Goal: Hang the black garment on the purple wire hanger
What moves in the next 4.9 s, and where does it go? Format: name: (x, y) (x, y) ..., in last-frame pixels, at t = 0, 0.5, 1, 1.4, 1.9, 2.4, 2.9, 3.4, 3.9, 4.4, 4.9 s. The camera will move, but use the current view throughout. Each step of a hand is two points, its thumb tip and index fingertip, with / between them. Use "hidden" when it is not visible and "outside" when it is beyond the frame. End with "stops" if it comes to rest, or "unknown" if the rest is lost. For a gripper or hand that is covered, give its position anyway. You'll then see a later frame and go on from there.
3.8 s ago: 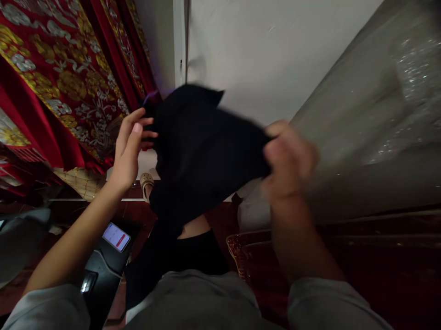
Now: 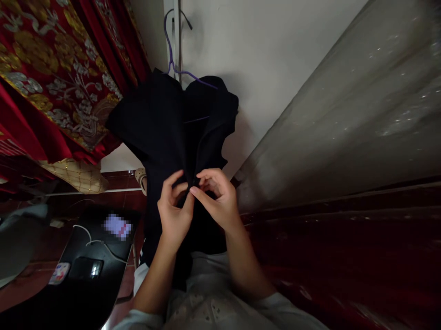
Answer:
black garment: (176, 151) (178, 156) (173, 157) (183, 153) (176, 161) (179, 169) (184, 168) (173, 178) (180, 191) (172, 213) (180, 191)
left hand: (196, 190)/(183, 173) (196, 188)/(195, 189) (199, 194)/(199, 197) (199, 188)/(200, 186) (202, 193)/(202, 198) (186, 100)/(181, 89) (181, 75)/(174, 89) unknown
right hand: (192, 187)/(197, 178) (194, 185)/(191, 180) (204, 174)/(202, 176) (204, 178)/(200, 177) (190, 85)/(191, 97) (196, 74)/(194, 80) (186, 102)/(182, 106) (180, 146)/(177, 151) (181, 161)/(176, 154) (167, 157)/(164, 153) (193, 133)/(193, 129)

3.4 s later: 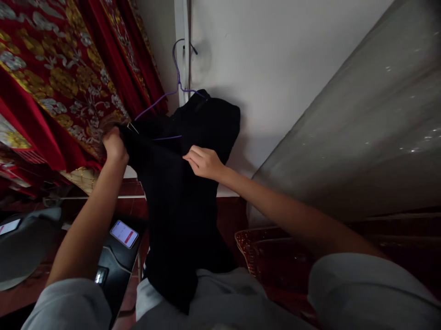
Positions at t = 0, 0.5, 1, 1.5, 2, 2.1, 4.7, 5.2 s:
black garment: (181, 188) (187, 201) (178, 224) (186, 201) (181, 193) (182, 194) (183, 182) (156, 228)
purple wire hanger: (179, 105) (179, 105) (179, 105) (179, 105) (179, 105) (179, 105) (141, 98) (168, 120)
right hand: (188, 157)/(185, 161) (189, 171)/(184, 164) (175, 167)/(173, 163) (200, 145)/(201, 141) (208, 127)/(212, 126) (213, 125)/(216, 122) unknown

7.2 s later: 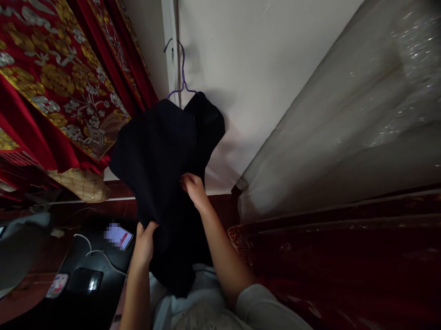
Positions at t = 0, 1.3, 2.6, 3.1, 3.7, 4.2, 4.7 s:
black garment: (169, 179) (177, 170) (171, 184) (191, 220) (182, 197) (178, 201) (183, 198)
left hand: (155, 220)/(150, 218) (190, 193)/(196, 191) unknown
right hand: (183, 175)/(182, 182) (186, 120)/(182, 124) (191, 175)/(191, 184) (196, 186)/(203, 168) (206, 119)/(203, 125) (202, 128)/(212, 137) (218, 129)/(230, 138)

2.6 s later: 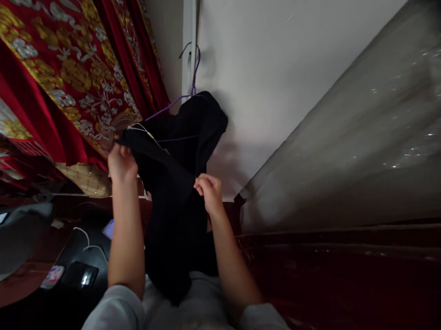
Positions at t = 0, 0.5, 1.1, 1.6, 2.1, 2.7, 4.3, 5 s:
black garment: (176, 188) (195, 226) (186, 202) (182, 205) (188, 203) (181, 195) (204, 155) (144, 186)
purple wire hanger: (187, 108) (187, 108) (187, 108) (187, 108) (187, 108) (214, 114) (212, 56) (119, 135)
right hand: (197, 180)/(197, 189) (202, 192)/(211, 174) (218, 125)/(214, 131) (211, 134)/(222, 144) (229, 136)/(241, 146) (214, 142)/(223, 154) (295, 106)/(277, 112) (204, 143)/(200, 123)

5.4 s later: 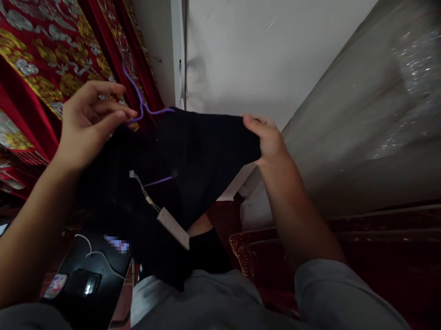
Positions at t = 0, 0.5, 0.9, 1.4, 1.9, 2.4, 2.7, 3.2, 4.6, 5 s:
black garment: (172, 179) (161, 147) (172, 146) (183, 152) (182, 156) (173, 157) (173, 158) (177, 160) (177, 161) (179, 173)
purple wire hanger: (146, 124) (168, 87) (183, 93) (181, 110) stops
left hand: (131, 120)/(128, 97) (123, 160)/(101, 132) (174, 180)/(178, 165) (185, 170)/(184, 174) (173, 171)/(174, 181) (190, 197)/(187, 195) (179, 197)/(182, 195) (202, 212)/(196, 205) (190, 200)/(194, 199) (190, 114)/(196, 112)
right hand: (243, 115)/(234, 126) (248, 73)/(230, 92) (269, 81)/(248, 98) (267, 113)/(252, 119) (244, 138)/(253, 133) (196, 195)/(198, 209) (190, 199)/(194, 216) (203, 193)/(210, 215) (201, 82)/(188, 107) (195, 98)/(192, 120)

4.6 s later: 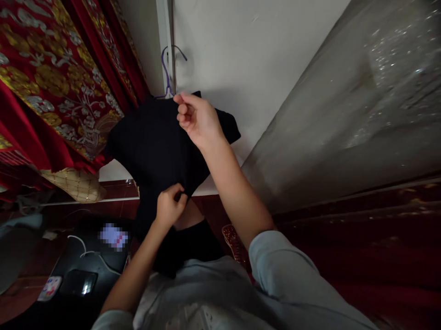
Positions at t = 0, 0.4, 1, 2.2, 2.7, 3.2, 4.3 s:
black garment: (167, 156) (168, 167) (162, 152) (175, 161) (182, 189) (159, 194) (164, 175)
left hand: (182, 193)/(186, 193) (176, 107)/(182, 105) (113, 151)/(116, 154) (153, 172)/(155, 177) (172, 168)/(180, 175) (210, 168)/(209, 165) (136, 139)/(130, 144)
right hand: (187, 74)/(174, 100) (181, 91)/(179, 114) (177, 166)/(178, 177) (189, 171)/(191, 181) (214, 165)/(214, 175) (189, 181)/(194, 178) unknown

